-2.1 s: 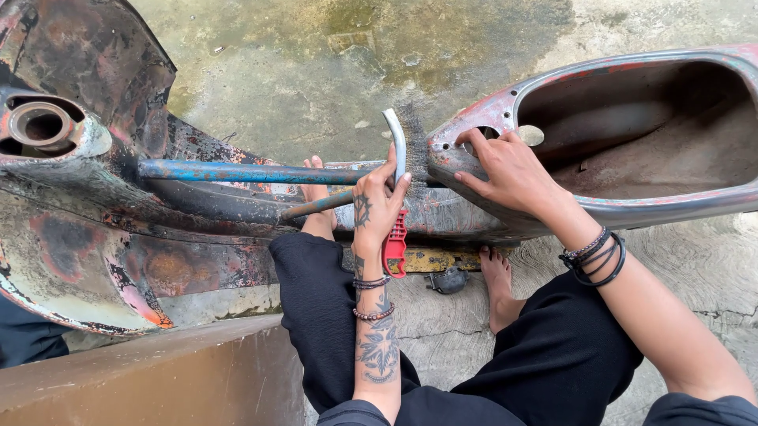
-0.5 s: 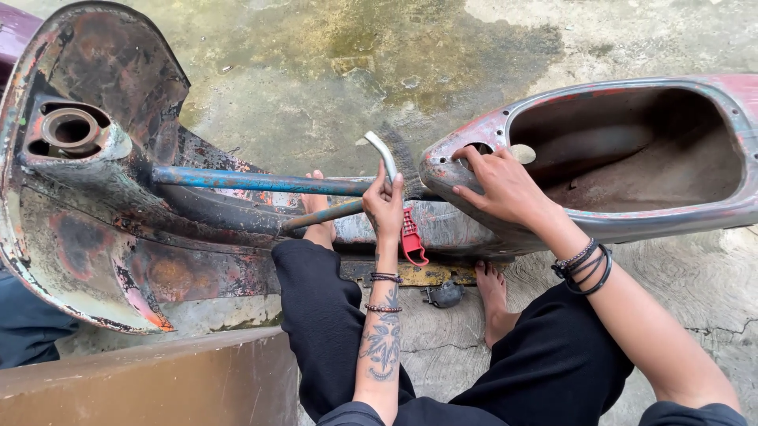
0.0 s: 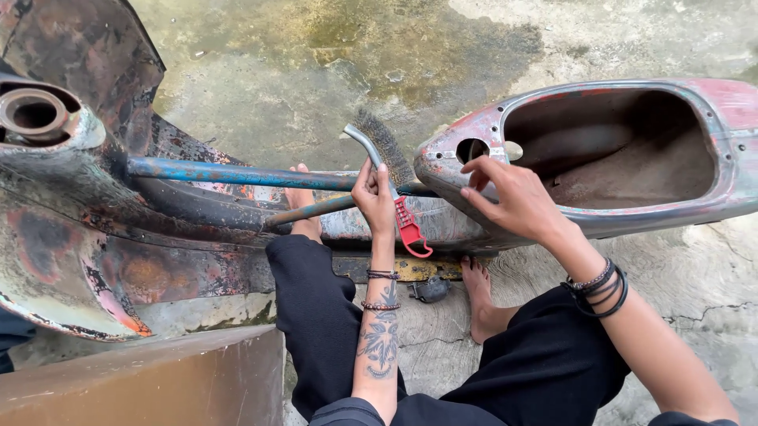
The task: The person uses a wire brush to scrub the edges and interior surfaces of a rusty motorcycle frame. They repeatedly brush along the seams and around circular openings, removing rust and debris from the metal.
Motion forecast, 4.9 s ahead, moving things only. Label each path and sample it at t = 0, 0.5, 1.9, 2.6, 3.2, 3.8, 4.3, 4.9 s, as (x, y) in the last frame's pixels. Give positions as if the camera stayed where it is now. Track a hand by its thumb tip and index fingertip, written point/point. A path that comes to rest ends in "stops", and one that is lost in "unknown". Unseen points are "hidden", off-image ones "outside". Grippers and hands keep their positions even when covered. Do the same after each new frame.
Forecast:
wire brush with red handle: (388, 183) (421, 114) (395, 213) (396, 194) (397, 183) (436, 172) (465, 142) (469, 136)
left hand: (383, 167)/(373, 155) (413, 67)/(413, 80) (374, 131)/(375, 166) (349, 120)/(366, 148) (394, 137)/(385, 150) (408, 116)/(397, 141) (397, 118)/(388, 96) (408, 135)/(400, 137)
right hand: (465, 194)/(464, 175) (410, 163)/(408, 156) (398, 231)/(383, 234) (401, 209)/(385, 214) (402, 200)/(383, 205) (452, 226)/(461, 201) (506, 159)/(512, 170) (501, 142)/(506, 118)

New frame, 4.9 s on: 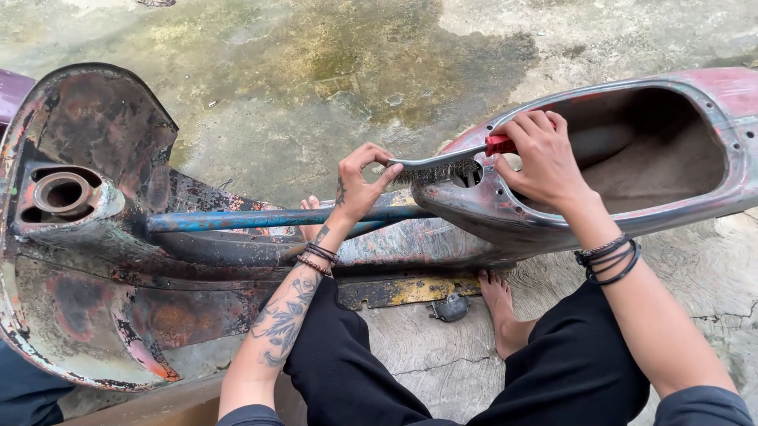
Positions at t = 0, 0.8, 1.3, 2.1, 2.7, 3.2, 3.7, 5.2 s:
wire brush with red handle: (462, 157) (458, 156) (464, 157) (474, 156) (468, 167) (450, 179) (452, 168) (449, 169)
left hand: (402, 164)/(395, 167) (397, 172)/(390, 171) (402, 174)/(396, 173) (415, 177)/(407, 175) (403, 166)/(397, 166) (392, 147)/(389, 121) (425, 185)/(390, 141) (414, 195)/(414, 200)
right hand: (496, 159)/(497, 135) (484, 151)/(499, 136) (489, 155)/(504, 137) (502, 151)/(515, 135) (494, 172)/(509, 159) (464, 195)/(447, 163) (467, 186)/(448, 157) (461, 182)/(443, 154)

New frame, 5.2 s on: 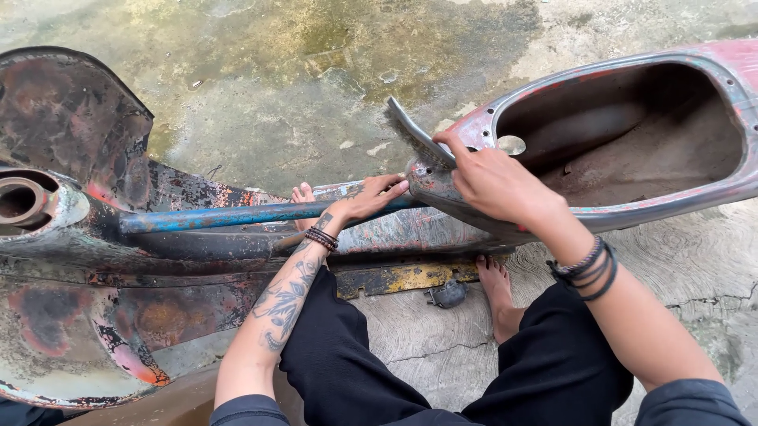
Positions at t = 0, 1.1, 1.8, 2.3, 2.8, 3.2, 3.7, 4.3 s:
wire brush with red handle: (448, 157) (462, 167) (457, 164) (453, 159) (475, 157) (480, 151) (480, 147) (469, 155)
left hand: (410, 183)/(410, 187) (391, 217)/(390, 200) stops
right hand: (461, 172)/(441, 142) (464, 173)/(465, 155) (453, 166)/(459, 159) (447, 161)/(453, 155) (448, 148)/(483, 152) (452, 150)/(494, 141) (444, 149)/(491, 142) (435, 163)/(483, 149)

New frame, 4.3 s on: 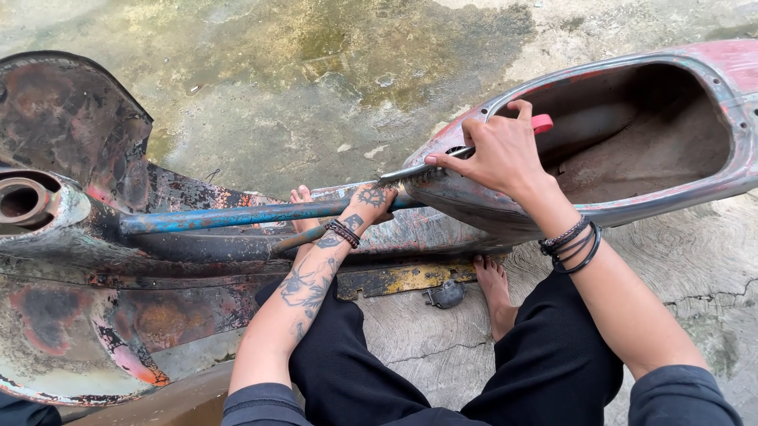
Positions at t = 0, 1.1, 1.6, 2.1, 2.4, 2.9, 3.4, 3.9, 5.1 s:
wire brush with red handle: (462, 153) (471, 147) (476, 143) (477, 144) (478, 143) (486, 140) (477, 146) (488, 140) (542, 196)
left hand: (393, 216)/(389, 200) (394, 215)/(389, 199) (394, 215)/(389, 199) (394, 215)/(389, 198) (394, 215)/(389, 198) (394, 215)/(389, 198) (393, 214)/(390, 197) (393, 214)/(389, 197) (414, 213)/(407, 191)
right hand: (429, 160)/(475, 147) (435, 156)/(481, 135) (440, 152)/(488, 135) (441, 152)/(490, 138) (440, 151)/(488, 138) (447, 150)/(495, 137) (440, 155)/(488, 140) (451, 146)/(499, 138) (562, 235)/(554, 197)

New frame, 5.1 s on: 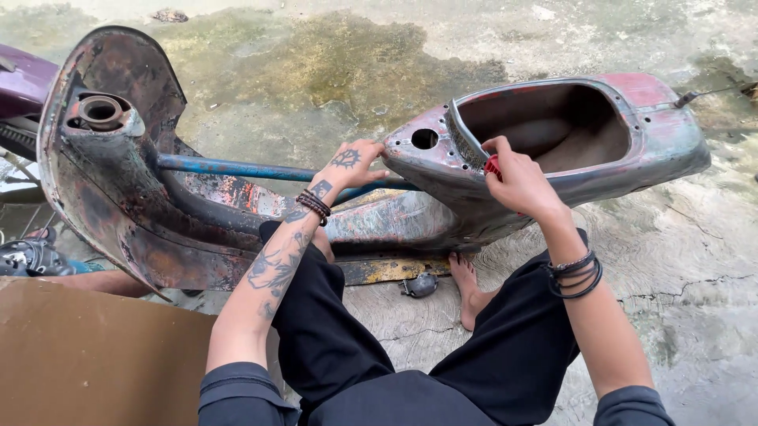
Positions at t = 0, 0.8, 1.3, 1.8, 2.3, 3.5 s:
wire brush with red handle: (477, 147) (459, 137) (466, 125) (455, 120) (459, 114) (463, 136)
left hand: (389, 174)/(384, 158) (417, 119)/(422, 107) (426, 86)/(421, 68) (432, 89)/(429, 75) (430, 81)/(423, 80) (440, 97)/(435, 92)
right hand: (492, 176)/(487, 149) (468, 163)/(466, 144) (478, 144)/(477, 125) (466, 151)/(465, 129) (471, 134)/(482, 116) (490, 173)/(495, 156)

